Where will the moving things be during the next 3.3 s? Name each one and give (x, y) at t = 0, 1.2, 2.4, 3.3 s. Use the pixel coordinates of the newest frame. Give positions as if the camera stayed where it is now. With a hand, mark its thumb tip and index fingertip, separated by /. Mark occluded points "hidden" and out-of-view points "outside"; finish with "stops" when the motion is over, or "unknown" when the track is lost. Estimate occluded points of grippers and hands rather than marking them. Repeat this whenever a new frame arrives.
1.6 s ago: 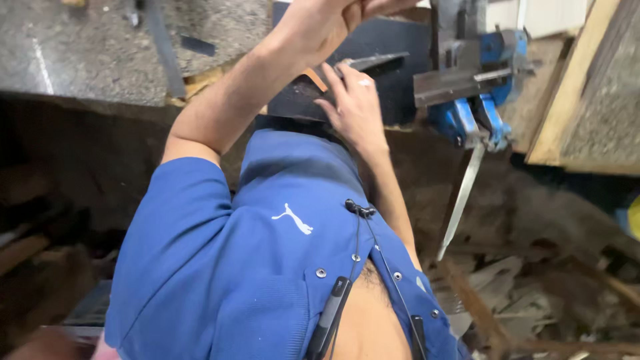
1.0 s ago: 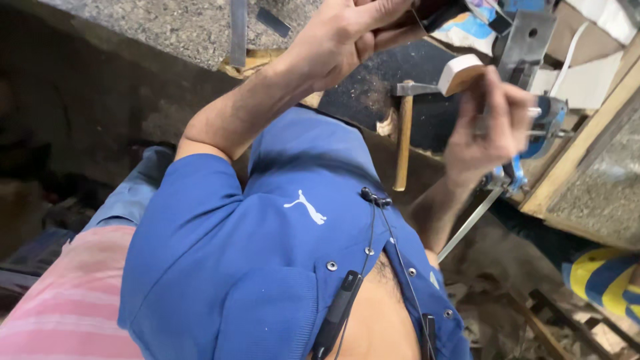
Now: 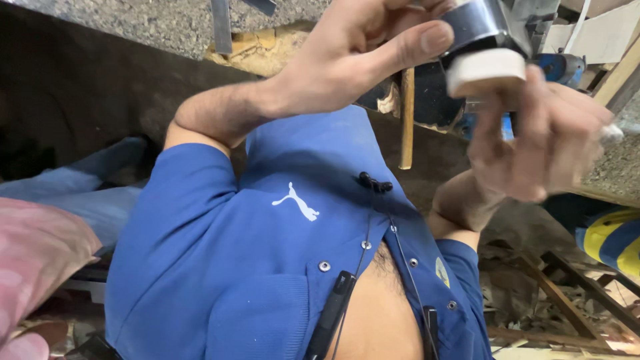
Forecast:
curved wooden template block: (486, 76) (465, 70) (452, 46) (434, 13)
bent steel strip: (480, 27) (462, 34) (474, 44) (413, 41)
left hand: (426, 45)/(448, 24) (421, 45)/(445, 36) (419, 38)/(423, 47) (417, 30)/(430, 22)
right hand: (498, 77)/(531, 68) (476, 82)/(503, 62) (461, 87)/(490, 48) (395, 57)/(423, 29)

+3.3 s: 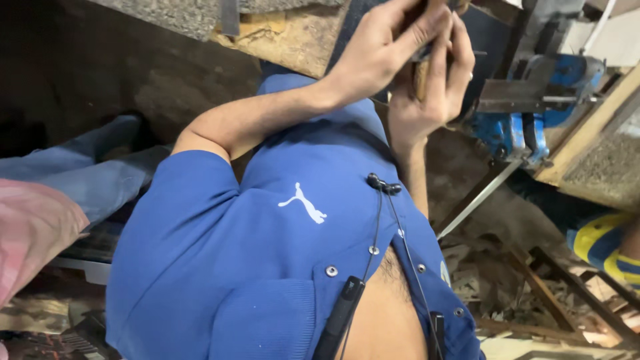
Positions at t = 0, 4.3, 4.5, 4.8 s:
curved wooden template block: (455, 6) hidden hidden (424, 0)
wooden-handled hammer: (422, 77) outside (403, 2) (413, 56)
left hand: (437, 24)/(450, 16) outside outside/(375, 1) (371, 28)/(375, 10)
right hand: (409, 50)/(443, 23) (404, 28)/outside (452, 58)/(483, 22) (456, 85)/(472, 62)

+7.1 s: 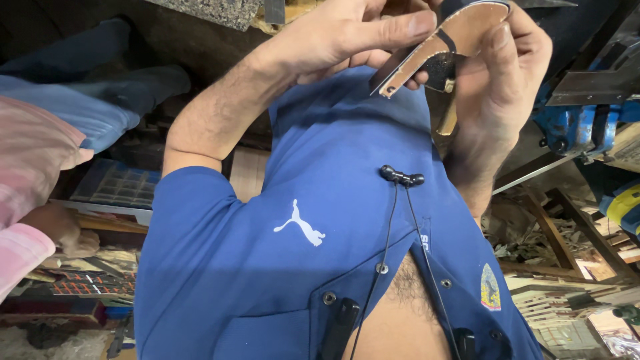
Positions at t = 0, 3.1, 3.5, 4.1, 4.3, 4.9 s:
curved wooden template block: (450, 36) hidden hidden (432, 18) (439, 43) (427, 37)
bent steel strip: (440, 17) hidden hidden (433, 7) (430, 24) (416, 48)
wooden-handled hammer: (448, 116) (473, 1) (503, 35) (478, 54) stops
right hand: (507, 37)/(472, 28) outside (494, 41)/outside (465, 63)/(489, 5) (471, 46)/(478, 5) (416, 62)/(449, 44)

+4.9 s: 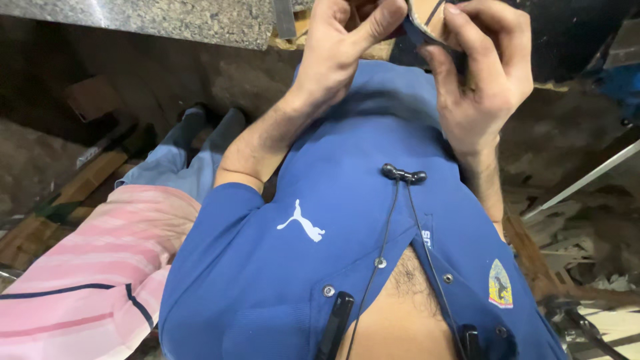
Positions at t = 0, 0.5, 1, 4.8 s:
curved wooden template block: (432, 15) (436, 24) (447, 44) (427, 25)
bent steel strip: (422, 30) (397, 9) (432, 12) hidden
metal lever of blue bending machine: (582, 182) (582, 182) (582, 182) (484, 182)
left hand: (394, 10)/(399, 7) (374, 18)/(392, 1) (392, 46)/(402, 36) unknown
right hand: (424, 44)/(452, 13) (430, 55)/(453, 30) (469, 61)/(472, 41) (464, 216)/(471, 223)

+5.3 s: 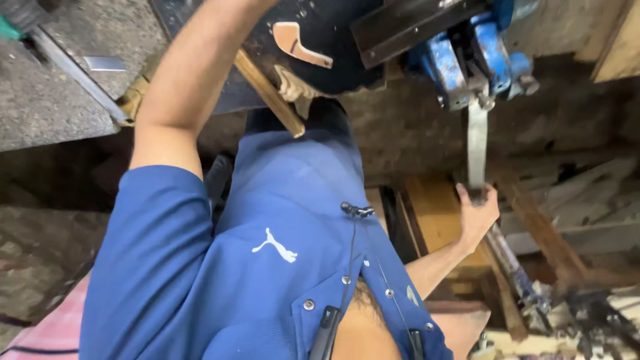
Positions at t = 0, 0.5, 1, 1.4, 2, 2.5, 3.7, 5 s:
curved wooden template block: (297, 47) (327, 5) (200, 93) (193, 123) (187, 125) (196, 111) (267, 69) (334, 8)
bent steel strip: hidden hidden outside (250, 28) (232, 36) (258, 15) outside outside
metal lever of blue bending machine: (477, 152) (493, 157) stops
right hand: (462, 184)/(484, 186) (331, 23)/outside (279, 83)/(283, 69) (281, 75)/(277, 78) (281, 82)/(264, 89) (302, 76)/(267, 76) (351, 65)/(331, 58) (345, 10)/outside

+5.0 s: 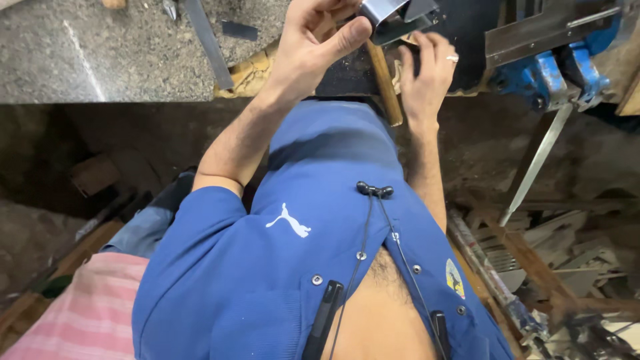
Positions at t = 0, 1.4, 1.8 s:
bent steel strip: (395, 15) (435, 81) (432, 178)
wooden-handled hammer: (381, 73) (476, 167) (486, 257)
left hand: (359, 35)/(364, 8) (417, 96)/(414, 91) (419, 183)/(422, 176)
right hand: (400, 51)/(413, 36) (404, 171)/(427, 162) (420, 243)/(435, 254)

